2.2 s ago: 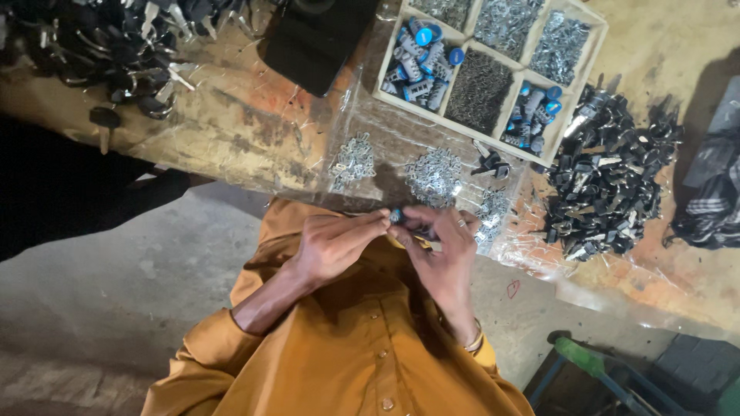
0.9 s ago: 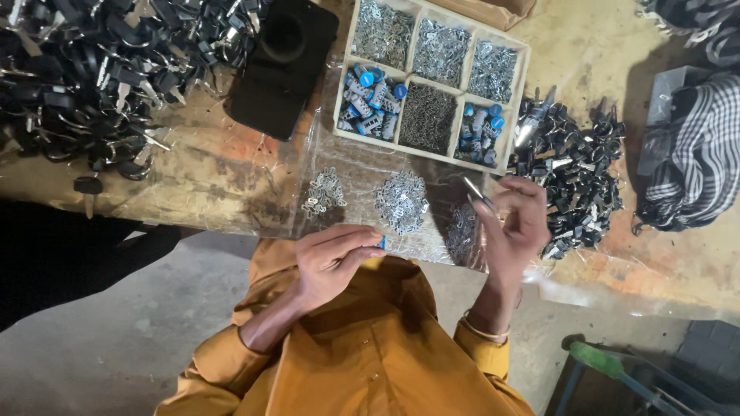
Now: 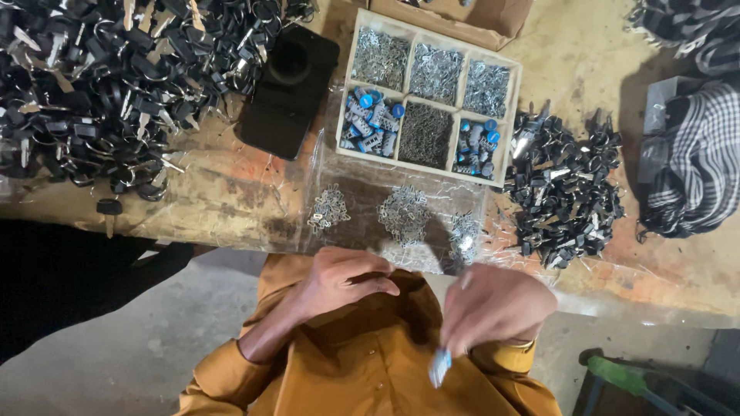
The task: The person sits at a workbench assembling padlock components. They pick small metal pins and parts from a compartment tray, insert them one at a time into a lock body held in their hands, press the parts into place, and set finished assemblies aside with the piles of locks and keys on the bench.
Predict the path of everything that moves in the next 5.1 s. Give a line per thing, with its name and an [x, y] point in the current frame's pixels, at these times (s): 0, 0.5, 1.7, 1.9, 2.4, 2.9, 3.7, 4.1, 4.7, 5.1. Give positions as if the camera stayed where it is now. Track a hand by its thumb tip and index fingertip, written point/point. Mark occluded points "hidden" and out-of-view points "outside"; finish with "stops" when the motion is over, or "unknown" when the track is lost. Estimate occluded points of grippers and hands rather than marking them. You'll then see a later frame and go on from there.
blue-capped lock cylinder: hidden hidden hidden hidden [423, 158] [415, 152] [418, 153] [420, 152] [425, 147] [424, 137]
black-headed key set: hidden hidden hidden hidden hidden [540, 219] [549, 218] [478, 206] [462, 198] [461, 200]
left hand: [390, 287]/[382, 270] [396, 294]/[391, 272] [448, 145]/[464, 134] [449, 144]/[466, 136] [416, 167]/[427, 155] [407, 163]/[417, 149] [413, 162]/[423, 149] [416, 160]/[426, 146] [417, 158]/[426, 139] [415, 147]/[419, 127]
right hand: [446, 312]/[447, 318] [542, 230]/[564, 209] [511, 220]/[523, 206] [483, 199]/[500, 182] [505, 214]/[506, 193] [527, 208]/[526, 191] [535, 202]/[546, 216] [478, 210]/[493, 213] [463, 187]/[466, 175] [428, 152]/[436, 142]

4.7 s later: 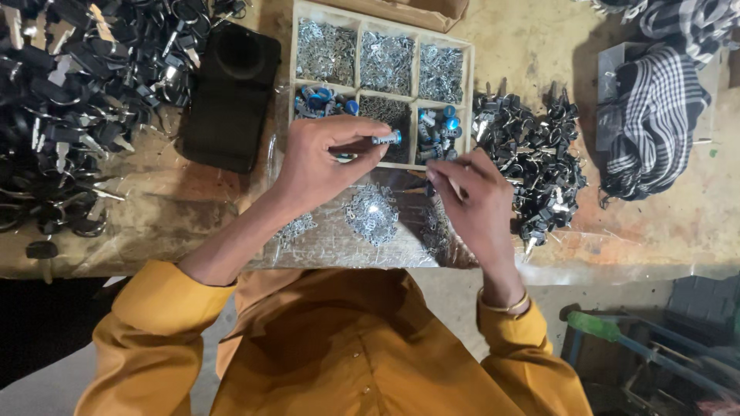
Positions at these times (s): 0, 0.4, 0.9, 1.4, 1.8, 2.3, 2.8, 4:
right hand: [431, 173]/[432, 162] [392, 141]/[399, 130] [403, 136]/[403, 124] [400, 145]/[396, 132] [398, 150]/[394, 135] [399, 144]/[404, 129] [405, 131]/[407, 123] [397, 141]/[402, 133]

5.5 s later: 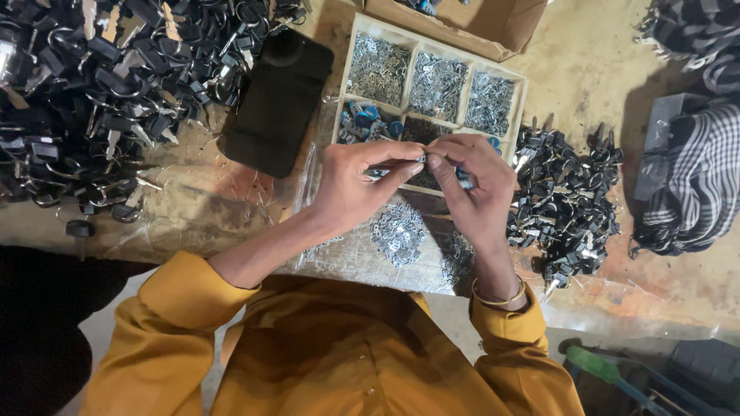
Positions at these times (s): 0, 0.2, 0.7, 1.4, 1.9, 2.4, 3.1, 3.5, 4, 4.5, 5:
blue-capped lock cylinder: [424, 157] [427, 157] [428, 155] [421, 157] [424, 153] [423, 156] [425, 158] [424, 156] [425, 153] [411, 153] [354, 267]
left hand: [415, 166]/[419, 149] [417, 166]/[421, 149] [414, 164]/[419, 149] [411, 166]/[415, 151] [410, 163]/[414, 146] [409, 164]/[414, 149] [410, 165]/[415, 150] [409, 163]/[416, 150] [412, 162]/[416, 149] [397, 162]/[399, 144] [339, 279]/[340, 262]
right hand: [432, 160]/[432, 149] [444, 153]/[441, 140] [426, 164]/[430, 152] [432, 153]/[429, 148] [427, 157]/[427, 143] [443, 143]/[448, 140] [437, 156]/[435, 149] [436, 160]/[436, 149] [462, 192]/[463, 179] [426, 247]/[442, 245] [401, 292]/[429, 266]

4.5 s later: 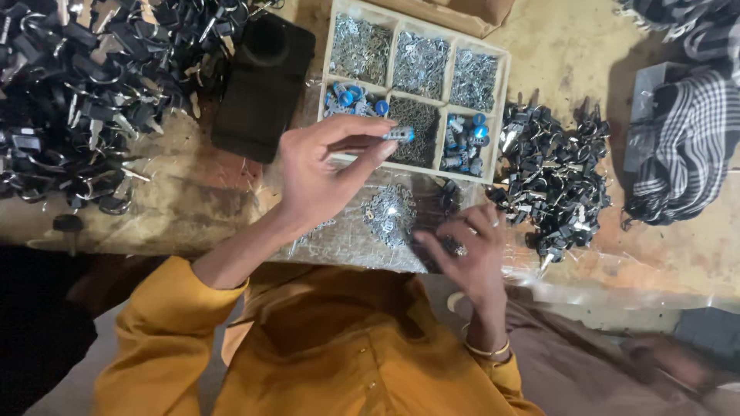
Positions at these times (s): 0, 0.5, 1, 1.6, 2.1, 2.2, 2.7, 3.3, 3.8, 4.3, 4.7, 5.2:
blue-capped lock cylinder: [399, 135] [350, 256] [360, 267] [371, 262] [375, 261] [373, 261] [366, 262] [362, 259] [368, 256] [364, 255] [335, 250] [375, 256]
left hand: [385, 145]/[387, 127] [335, 269]/[335, 252] [351, 278]/[349, 262] [361, 273]/[360, 260] [363, 274]/[363, 260] [358, 274]/[362, 262] [356, 275]/[354, 260] [355, 273]/[353, 258] [358, 268]/[359, 251] [351, 269]/[352, 257] [322, 264]/[321, 250] [363, 268]/[367, 254]
right hand: [421, 233]/[437, 230] [399, 279]/[425, 251] [391, 282]/[407, 254] [409, 267]/[412, 262] [384, 270]/[398, 260] [382, 276]/[387, 263] [409, 269]/[443, 234] [416, 281]/[419, 267] [394, 267]/[395, 259] [372, 262]/[372, 247] [364, 267]/[365, 248] [395, 266]/[394, 258]

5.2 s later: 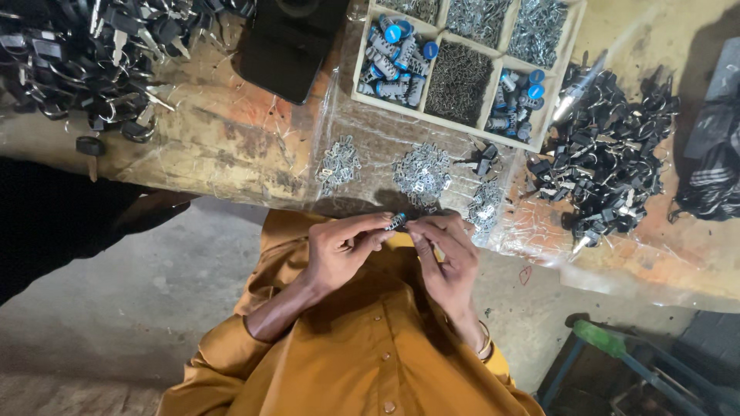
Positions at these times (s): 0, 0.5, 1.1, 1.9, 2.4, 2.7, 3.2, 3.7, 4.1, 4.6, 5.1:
blue-capped lock cylinder: [394, 222] [399, 228] [397, 228] [398, 226] [404, 238] [392, 228] [391, 225] stops
left hand: [381, 233]/[386, 219] [384, 238]/[389, 227] [381, 236]/[388, 225] [386, 238]/[387, 221] [388, 248]/[391, 238] [374, 239]/[381, 227] [379, 236]/[380, 221] [385, 235]/[385, 218] [382, 237]/[389, 227] [381, 234]/[381, 219] [384, 234]/[385, 218]
right hand: [414, 234]/[415, 226] [405, 242]/[410, 231] [420, 242]/[438, 226] [411, 236]/[416, 231] [447, 234]/[454, 219] [427, 248]/[430, 239] [427, 246]/[433, 235] [410, 238]/[416, 223] [403, 242]/[411, 228] [425, 242]/[429, 233] [430, 224]/[436, 218]

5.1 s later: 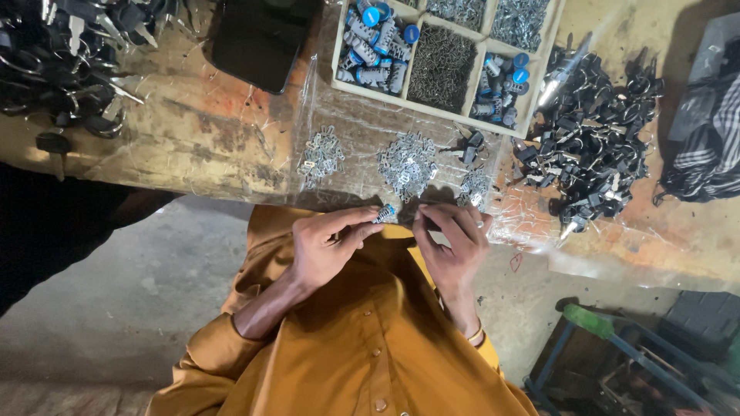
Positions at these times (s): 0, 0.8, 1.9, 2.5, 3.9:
blue-capped lock cylinder: [385, 214] [387, 213] [381, 239] [380, 232] [385, 231]
left hand: [374, 227]/[373, 210] [372, 226]/[378, 215] [373, 236]/[333, 233] [372, 234]/[344, 231] [378, 233]/[342, 229]
right hand: [419, 214]/[425, 209] [391, 230]/[403, 222] [391, 252]/[388, 229] [389, 242]/[389, 221] [391, 242]/[394, 221]

